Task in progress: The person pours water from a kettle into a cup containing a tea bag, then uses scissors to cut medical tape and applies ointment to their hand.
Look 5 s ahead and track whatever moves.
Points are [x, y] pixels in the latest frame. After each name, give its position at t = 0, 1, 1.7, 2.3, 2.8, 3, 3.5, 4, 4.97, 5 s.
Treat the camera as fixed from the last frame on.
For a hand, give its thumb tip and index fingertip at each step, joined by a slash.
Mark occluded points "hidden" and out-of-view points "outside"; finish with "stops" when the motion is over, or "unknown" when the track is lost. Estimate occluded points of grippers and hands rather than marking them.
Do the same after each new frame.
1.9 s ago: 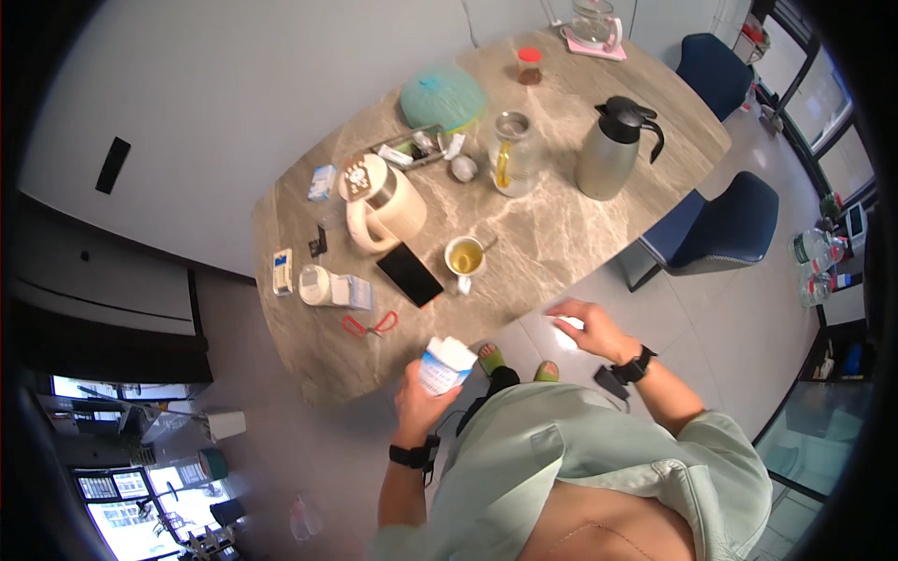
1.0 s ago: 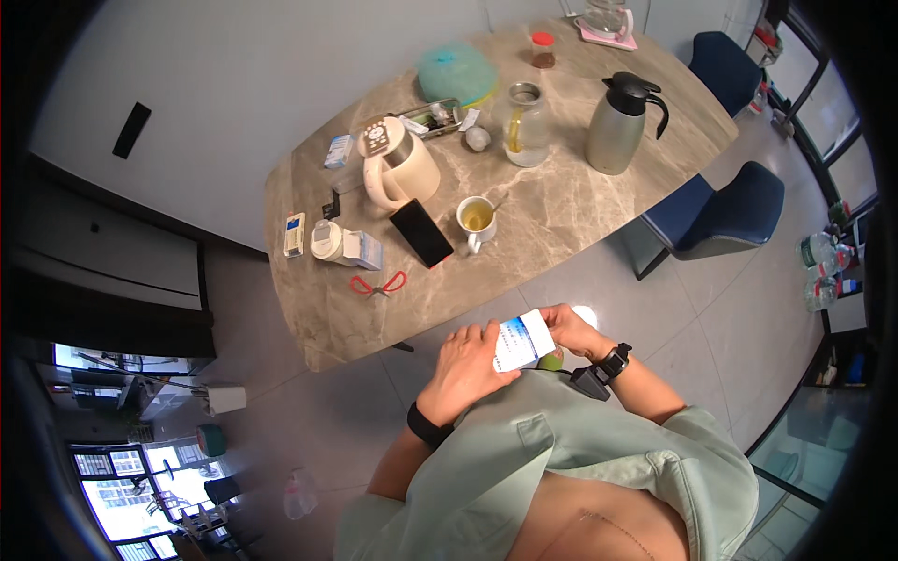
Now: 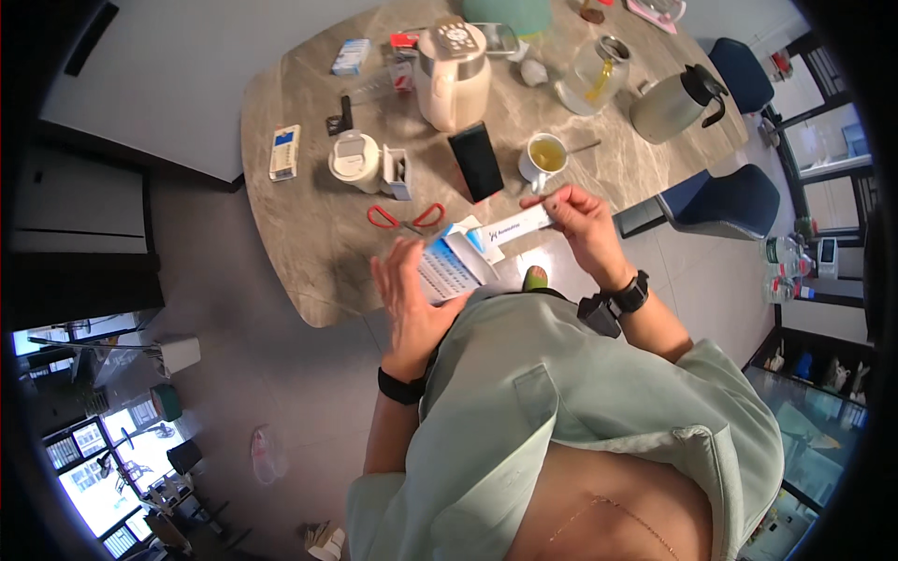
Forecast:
white and blue carton: [453, 262] [504, 250] [498, 288] [454, 287] [341, 250] [323, 232] [315, 253] stops
white and blue sachet: [516, 224] [561, 242] [533, 248] [511, 241] [522, 216] [540, 220] [526, 220] [522, 249] [511, 256] [513, 256]
left hand: [464, 287]/[421, 237] [498, 276]/[478, 230] [503, 302]/[458, 259] [470, 294]/[419, 260] [364, 252]/[332, 251] [342, 233]/[305, 241] [514, 244]/[516, 245] [522, 267]/[517, 273] [511, 272]/[502, 266] [514, 271]/[504, 263]
right hand: [554, 199]/[548, 202] [542, 259]/[537, 245] [515, 262]/[496, 256] [491, 249]/[486, 244] [543, 200]/[538, 197] [560, 209]/[554, 206] [521, 210]/[518, 211] [521, 204]/[496, 216] [522, 241]/[521, 234] [525, 240]/[527, 235]

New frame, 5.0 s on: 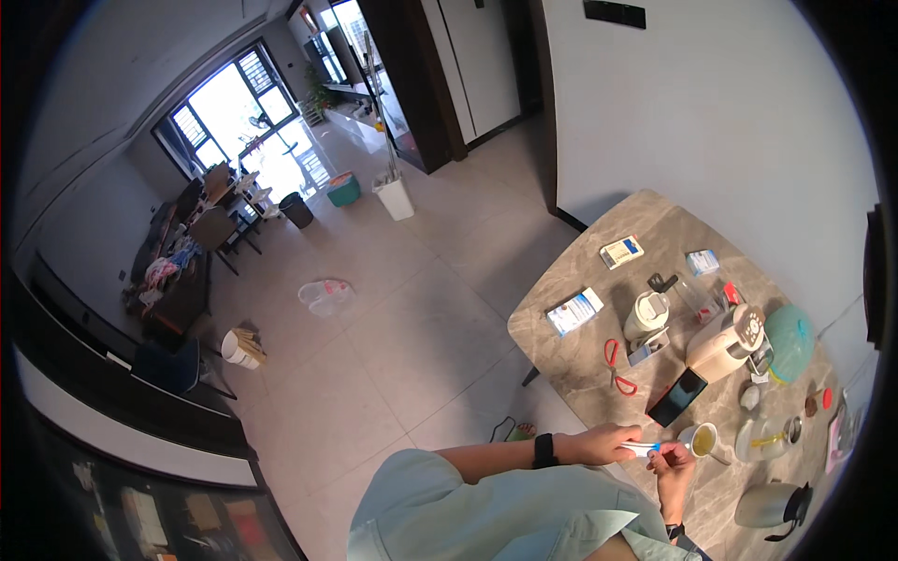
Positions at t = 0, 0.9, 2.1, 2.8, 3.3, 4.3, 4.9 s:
white and blue sachet: [641, 447] hidden [584, 408] [542, 350] [617, 399] [638, 456] [638, 413]
red-handled scissors: [616, 370] [616, 370] [616, 370] [611, 389] [626, 414] [657, 457] [657, 462]
left hand: [633, 453]/[633, 445] [614, 431]/[619, 427] [585, 407]/[576, 411] [545, 347]/[542, 357] [616, 402]/[608, 409] [634, 459]/[631, 454] [646, 409]/[646, 416]
right hand: [654, 450]/[659, 449] [657, 537]/[660, 537] [621, 404]/[623, 399] [610, 387]/[610, 382] [634, 408]/[631, 402] [647, 455]/[661, 434] [648, 456]/[671, 432]

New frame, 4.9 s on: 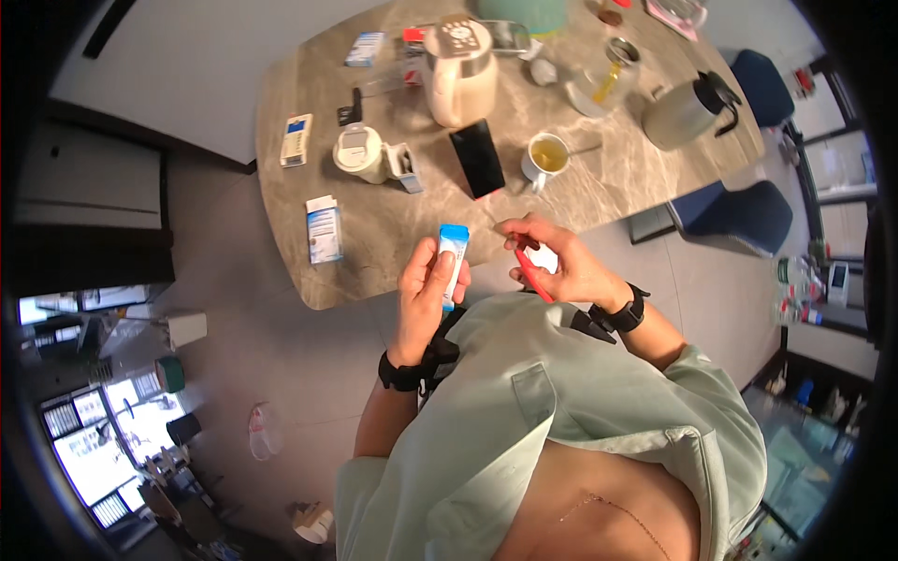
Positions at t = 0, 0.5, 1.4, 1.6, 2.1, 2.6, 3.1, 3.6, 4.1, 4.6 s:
white and blue sachet: [450, 262] [495, 271] [476, 290] [471, 294] [453, 282] [408, 273] [359, 314] [394, 291] [466, 281] [518, 207]
red-handled scissors: [529, 265] [541, 291] [521, 295] [514, 293] [491, 276] [471, 223] [472, 219] [472, 226] [472, 234] [472, 234]
small blue sachet tip: hidden hidden hidden hidden hidden [459, 207] [460, 206] [452, 214] [442, 225] [442, 225]
left hand: [450, 251]/[461, 250] [498, 261]/[504, 266] unknown
right hand: [515, 268]/[502, 228] [531, 292]/[523, 264] [510, 301]/[510, 277] [502, 303]/[504, 278] [483, 280]/[491, 265] [462, 226]/[471, 214] [475, 215]/[478, 204] [402, 284]/[403, 273] [483, 270]/[484, 264] [589, 171]/[589, 159]

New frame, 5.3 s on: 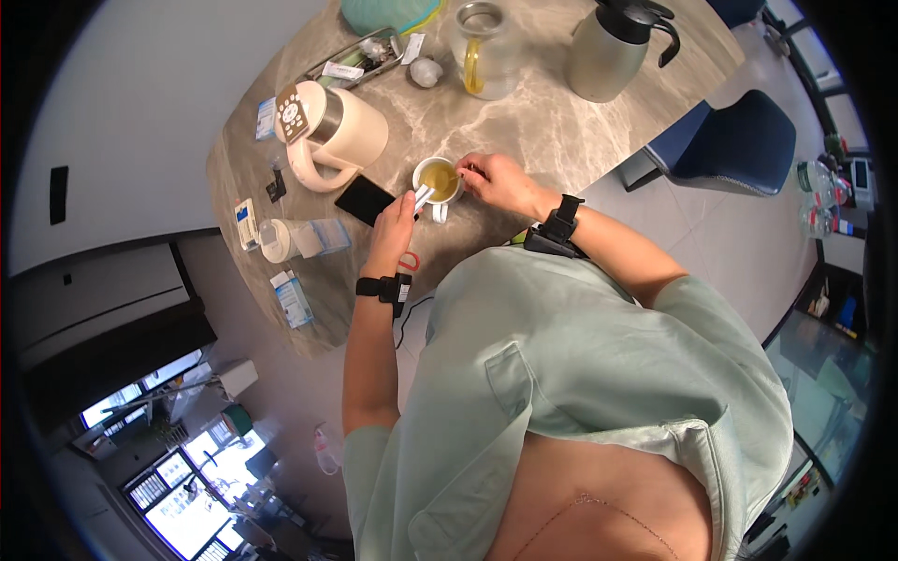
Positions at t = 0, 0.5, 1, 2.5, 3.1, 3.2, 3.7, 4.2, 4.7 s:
white and blue sachet: [420, 198] [421, 186] [420, 180] [417, 182] [425, 187] [438, 193] [444, 196] [423, 181] [424, 178]
left hand: [408, 190]/[416, 206] [421, 181]/[406, 185] [424, 176]/[406, 179] [421, 178]/[406, 178] [426, 169]/[419, 168] [420, 168]/[416, 164] [466, 209]/[429, 169] [419, 197]/[413, 171] [416, 185]/[412, 170]

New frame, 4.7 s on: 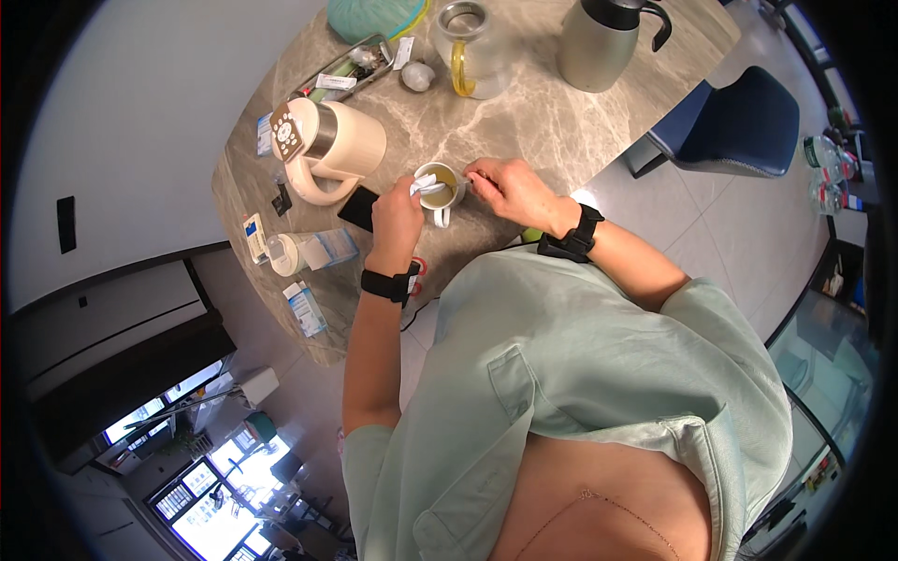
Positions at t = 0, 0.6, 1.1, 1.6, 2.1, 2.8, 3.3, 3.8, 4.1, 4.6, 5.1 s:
metal spoon: [464, 178] [453, 183] [453, 181] [449, 176] [450, 177] [449, 182] [447, 187] [449, 182] [445, 169] [446, 169] [467, 173]
right hand: [473, 174]/[468, 172] [459, 181]/[458, 179] [463, 182]/[461, 177] [458, 177]/[455, 172] [459, 177]/[455, 173] [455, 181]/[455, 178] [458, 188]/[454, 182] [456, 182]/[452, 178] [452, 177]/[452, 173] [451, 174]/[456, 171] [463, 172]/[466, 158]

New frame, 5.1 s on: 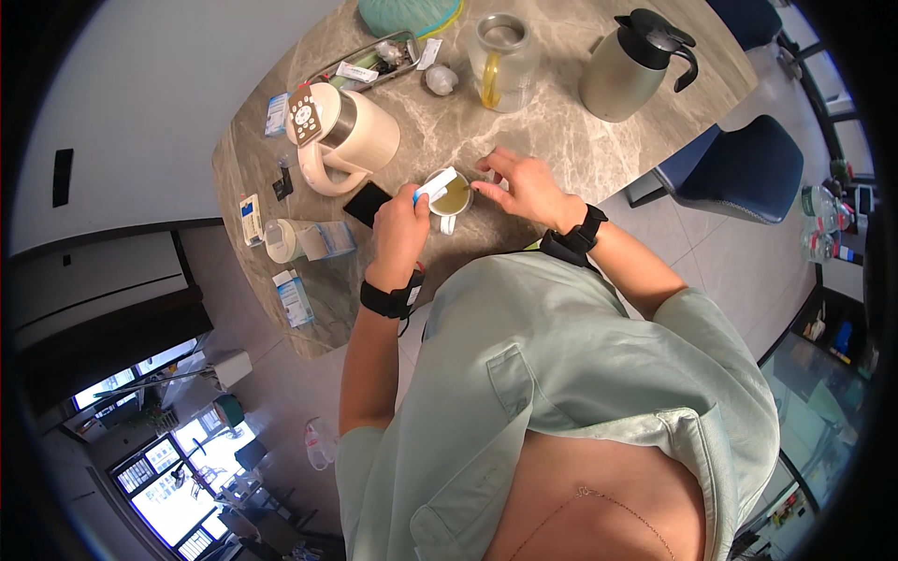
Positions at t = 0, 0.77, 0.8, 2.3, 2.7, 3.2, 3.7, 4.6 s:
white and blue sachet: [435, 184] [425, 191] [425, 190] [443, 175] [452, 175] [460, 171] [481, 159] [497, 154]
left hand: [424, 192]/[417, 189] [435, 197]/[424, 186] [435, 197]/[425, 186] [388, 246]/[382, 235] [400, 292]/[397, 287] [379, 274]/[376, 280] [383, 268]/[375, 274] [373, 281]/[369, 277]
right hand: [479, 183]/[483, 170] [445, 190]/[443, 176] [444, 190]/[442, 176] [444, 191]/[442, 174] [450, 183]/[452, 169] [458, 178]/[462, 168] [475, 163]/[478, 157] [487, 156]/[491, 151]

